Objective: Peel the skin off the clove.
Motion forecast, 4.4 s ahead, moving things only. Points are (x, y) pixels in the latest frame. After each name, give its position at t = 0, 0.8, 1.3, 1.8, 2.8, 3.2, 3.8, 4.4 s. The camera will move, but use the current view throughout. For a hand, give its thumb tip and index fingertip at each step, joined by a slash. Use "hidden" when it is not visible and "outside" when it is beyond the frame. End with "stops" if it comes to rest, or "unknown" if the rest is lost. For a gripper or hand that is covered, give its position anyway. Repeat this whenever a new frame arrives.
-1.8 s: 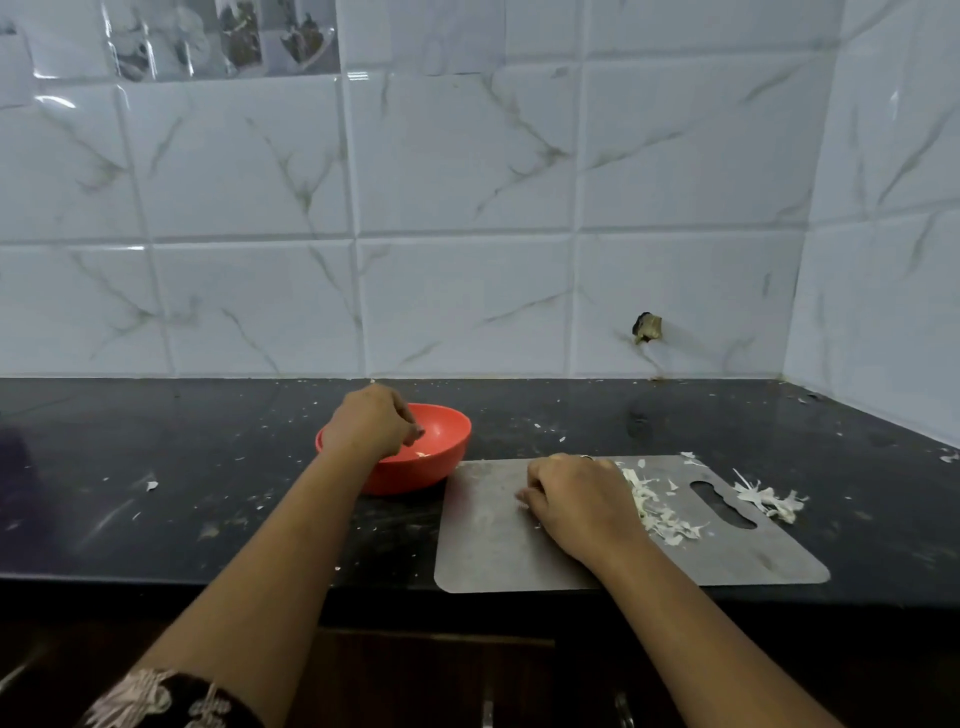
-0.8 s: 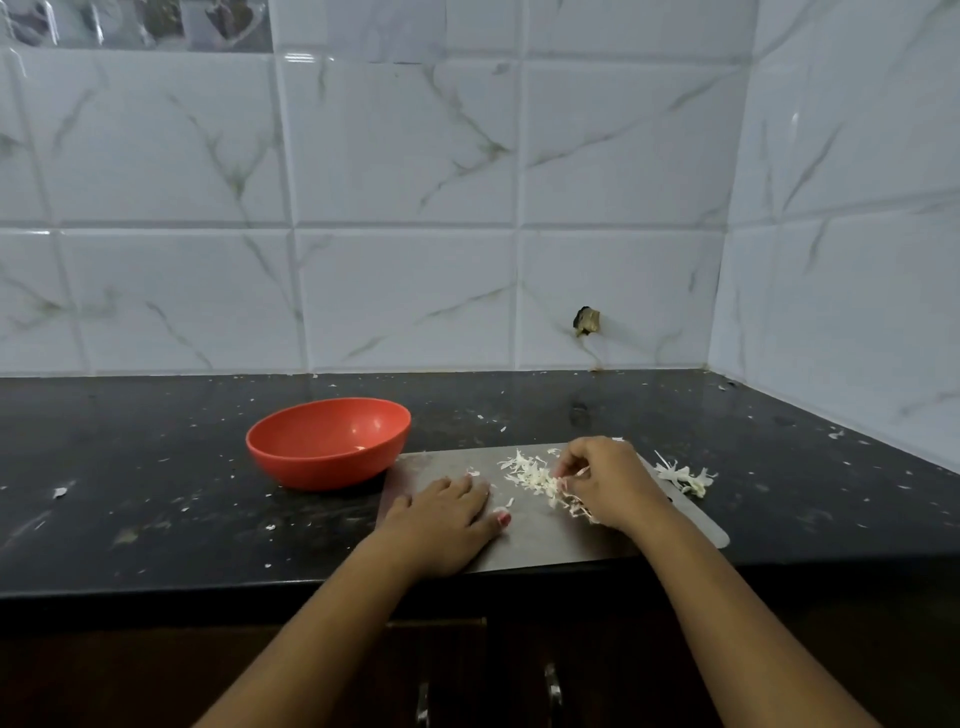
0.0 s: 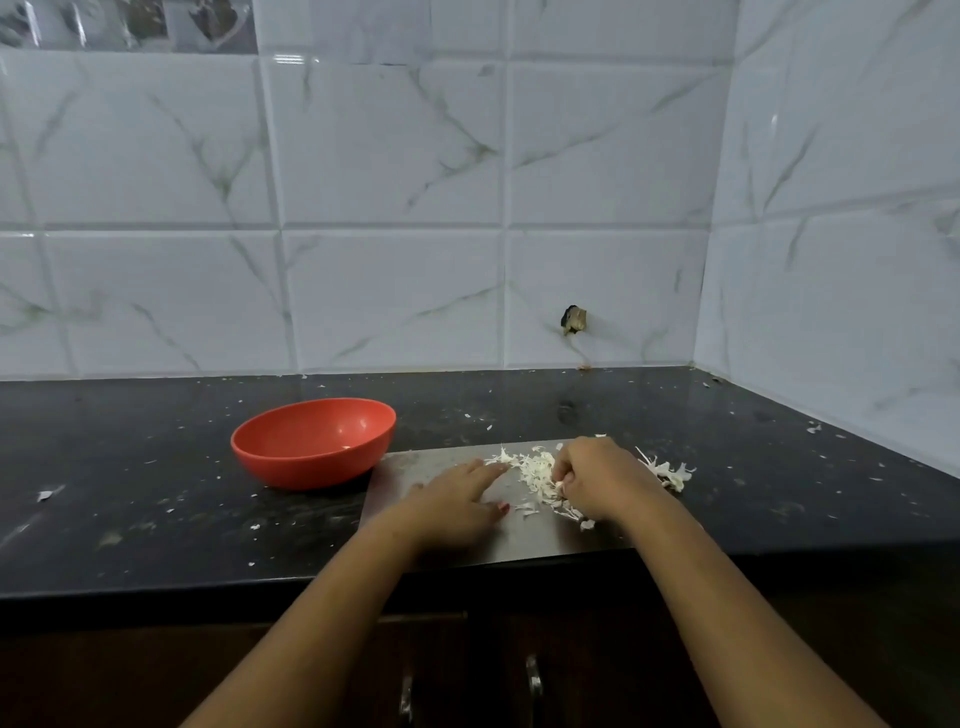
small white garlic clove: hidden (538, 457) (508, 459) (483, 460) (460, 481) stops
left hand: (504, 500)/(508, 457) (481, 503)/(450, 467) (490, 440)/(501, 458) (464, 484)/(470, 459) (434, 470)/(448, 469) (441, 479)/(461, 477) (449, 485)/(470, 491) (454, 481)/(462, 487)
right hand: (577, 476)/(551, 481) (543, 451)/(537, 461) (539, 445)/(517, 442) (481, 458)/(462, 454) (477, 491)/(455, 485) (469, 487)/(471, 485) (476, 482)/(476, 475) (470, 474)/(461, 487)

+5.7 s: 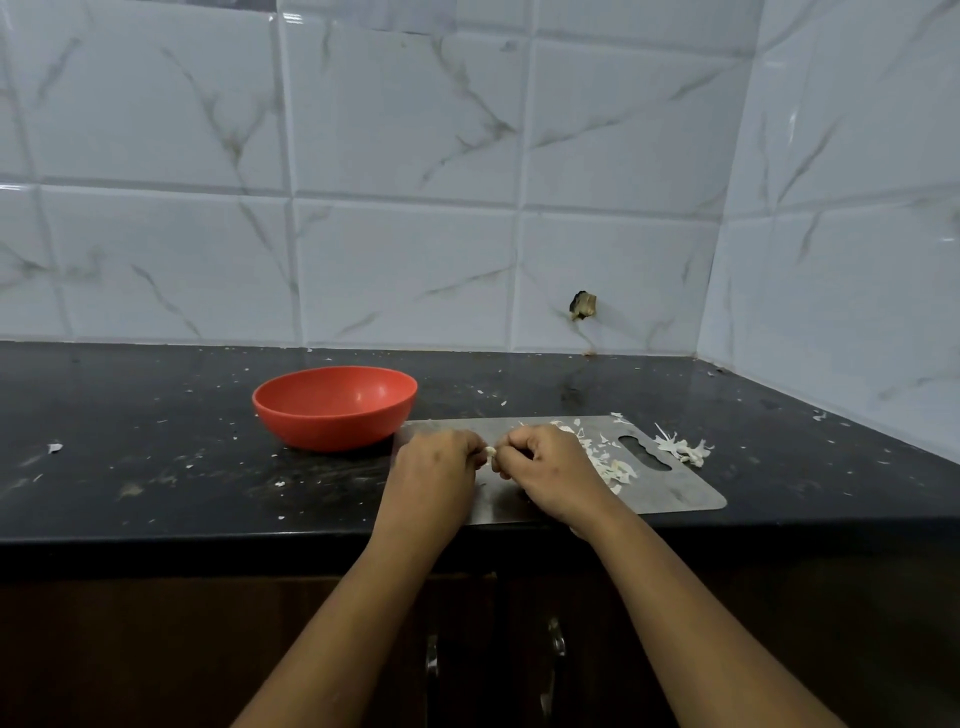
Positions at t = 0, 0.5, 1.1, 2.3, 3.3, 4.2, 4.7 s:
right hand: (500, 452)/(503, 475) (499, 444)/(485, 461) (492, 451)/(496, 475) (488, 437)/(470, 456) (489, 443)/(481, 468) (487, 447)/(494, 473) (474, 440)/(482, 451)

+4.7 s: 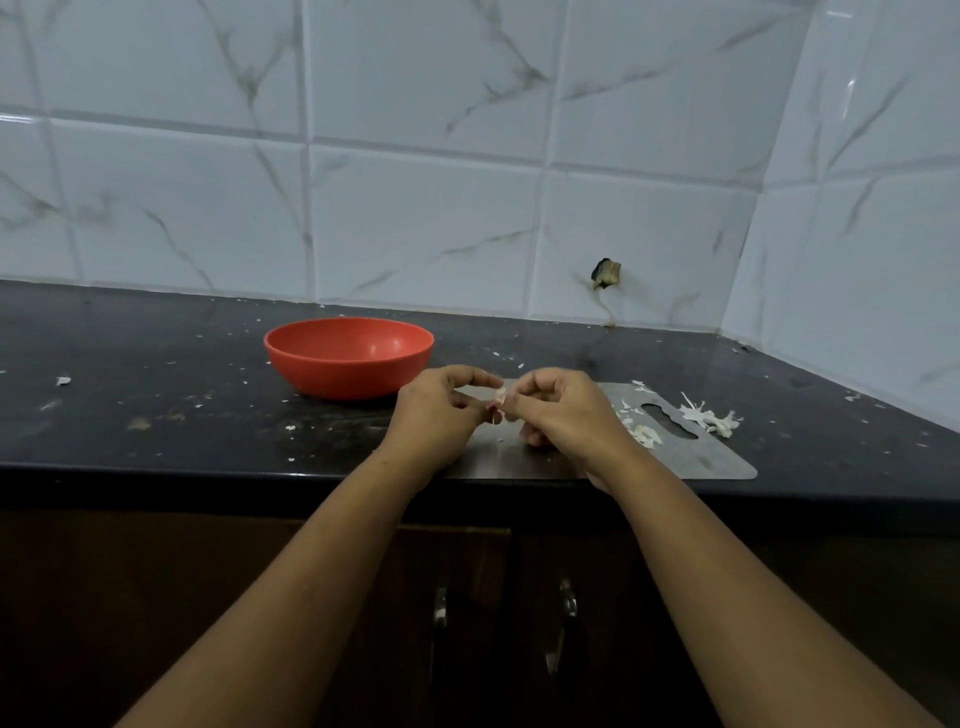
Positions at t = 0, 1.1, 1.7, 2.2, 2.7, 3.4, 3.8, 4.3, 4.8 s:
small white garlic clove: (499, 396) (494, 398) (498, 406) (496, 409) (481, 386) (489, 390) (496, 402) stops
left hand: (497, 401)/(503, 389) (496, 403)/(496, 409) (509, 407)/(499, 412) (505, 411)/(498, 417) (479, 391)/(479, 394) (483, 392)/(483, 395) (495, 406)/(496, 412) (485, 404)/(490, 401) (500, 402)/(503, 405)
right hand: (493, 394)/(500, 407) (495, 391)/(501, 398) (497, 399)/(501, 400) (499, 401)/(500, 410) (508, 393)/(506, 405) (508, 390)/(497, 397) (504, 402)/(495, 416) (511, 402)/(501, 414) (513, 400)/(502, 410)

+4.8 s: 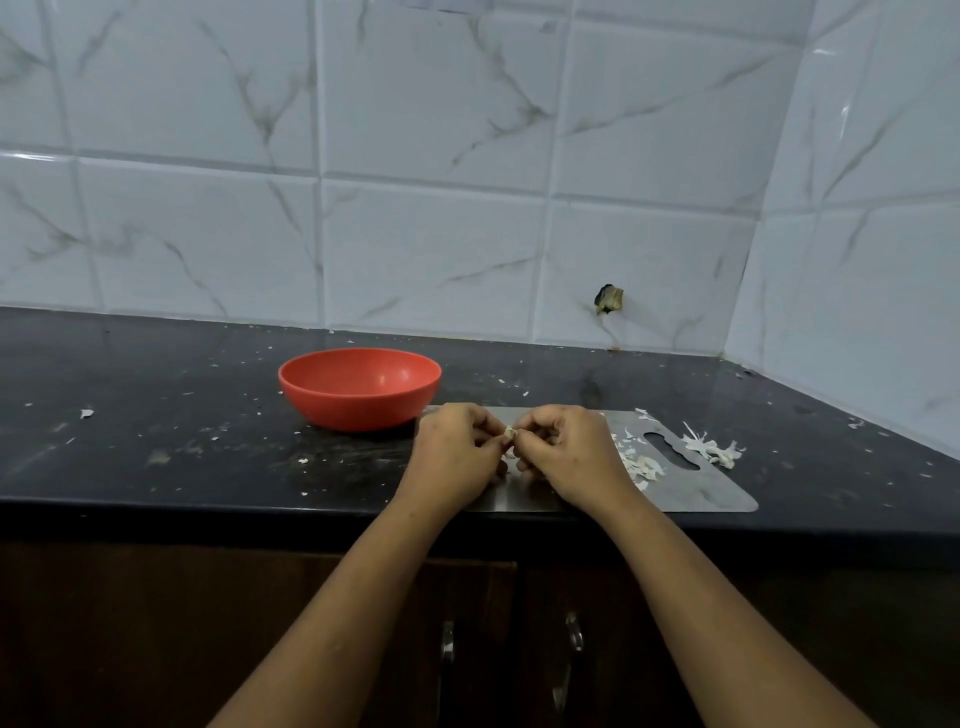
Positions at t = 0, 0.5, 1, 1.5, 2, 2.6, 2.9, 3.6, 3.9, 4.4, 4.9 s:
small white garlic clove: (509, 432) (498, 430) (490, 425) (506, 420) (508, 421) (488, 408) (478, 400) (491, 418) stops
left hand: (506, 435)/(508, 438) (486, 427)/(497, 422) (470, 425)/(481, 419) (499, 423)/(500, 423) (503, 428)/(506, 424) (476, 416)/(489, 417) (468, 408)/(477, 411) (486, 424)/(487, 419) (489, 424)/(494, 416) (486, 429)/(493, 419) (499, 422)/(492, 423)
right hand: (518, 433)/(508, 444) (518, 428)/(507, 439) (526, 407)/(509, 427) (517, 420)/(504, 428) (518, 414)/(507, 424) (509, 434)/(502, 452) (513, 437)/(520, 441) (494, 422)/(486, 417) (491, 424)/(498, 425) (490, 417)/(495, 426) (501, 413)/(499, 426)

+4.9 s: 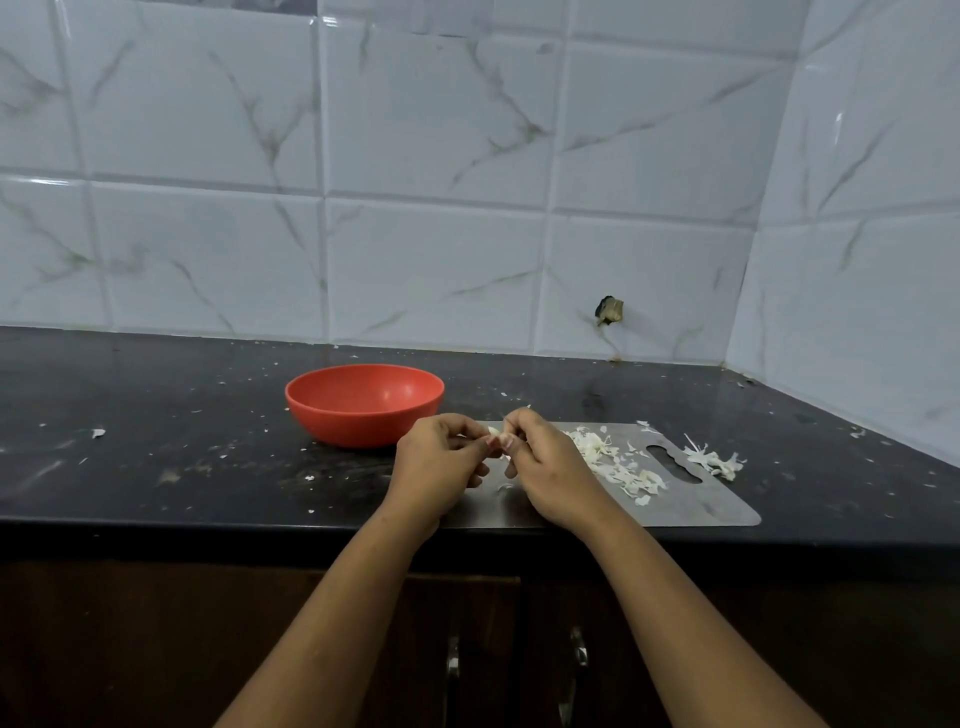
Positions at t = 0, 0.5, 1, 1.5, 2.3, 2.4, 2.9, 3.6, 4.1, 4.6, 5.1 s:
small white garlic clove: (494, 432) (487, 429) (495, 440) (497, 441) (502, 437) (502, 436) (505, 434) (512, 436) (519, 442) (525, 434) (508, 438)
left hand: (501, 437)/(494, 438) (478, 438)/(481, 432) (494, 438)/(494, 440) (493, 427)/(496, 463) (490, 424)/(488, 462) (490, 424)/(486, 459) (493, 418)/(500, 447) (501, 439)/(509, 446) (518, 456)/(519, 472) (484, 438)/(493, 447) (485, 445)/(516, 424)
right hand: (503, 429)/(502, 442) (529, 432)/(507, 435) (502, 442)/(499, 444) (500, 446)/(496, 441) (495, 442)/(497, 464) (495, 440)/(497, 469) (509, 417)/(515, 460) (516, 410)/(524, 458) (513, 414)/(513, 456) (525, 423)/(507, 434) (512, 435)/(503, 442)

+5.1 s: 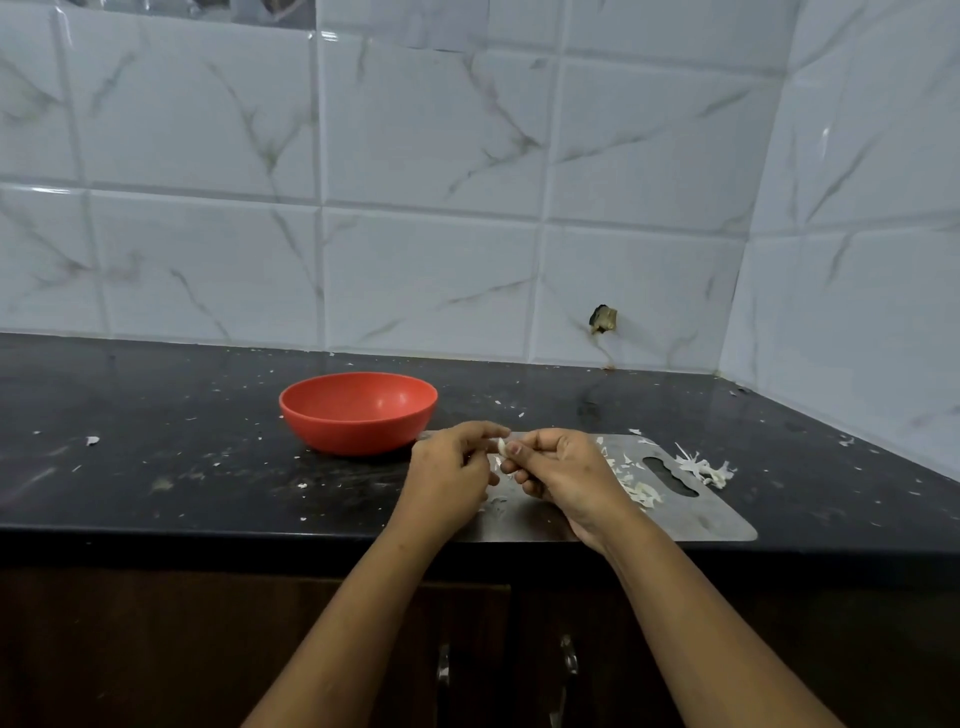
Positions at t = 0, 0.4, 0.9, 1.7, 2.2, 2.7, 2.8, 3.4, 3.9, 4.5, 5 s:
small white garlic clove: (499, 446) (499, 448) (494, 451) (493, 447) (484, 444) (492, 443) (495, 445) (501, 446) (494, 448) (470, 442) (405, 371)
left hand: (476, 452)/(507, 432) (489, 452)/(496, 447) (491, 461)/(497, 447) (492, 449)/(495, 442) (488, 448)/(486, 443) (481, 449)/(488, 443) (486, 444)/(490, 444) (495, 445)/(497, 443) (493, 443)/(496, 436) (467, 437)/(469, 437) (402, 373)/(410, 367)
right hand: (503, 443)/(495, 449) (501, 451)/(497, 448) (501, 445)/(501, 450) (507, 436)/(504, 447) (523, 438)/(523, 443) (498, 450)/(489, 434) (496, 453)/(489, 438) (501, 446)/(497, 449) (494, 451)/(499, 451) (479, 468)/(477, 464) (485, 444)/(487, 451)

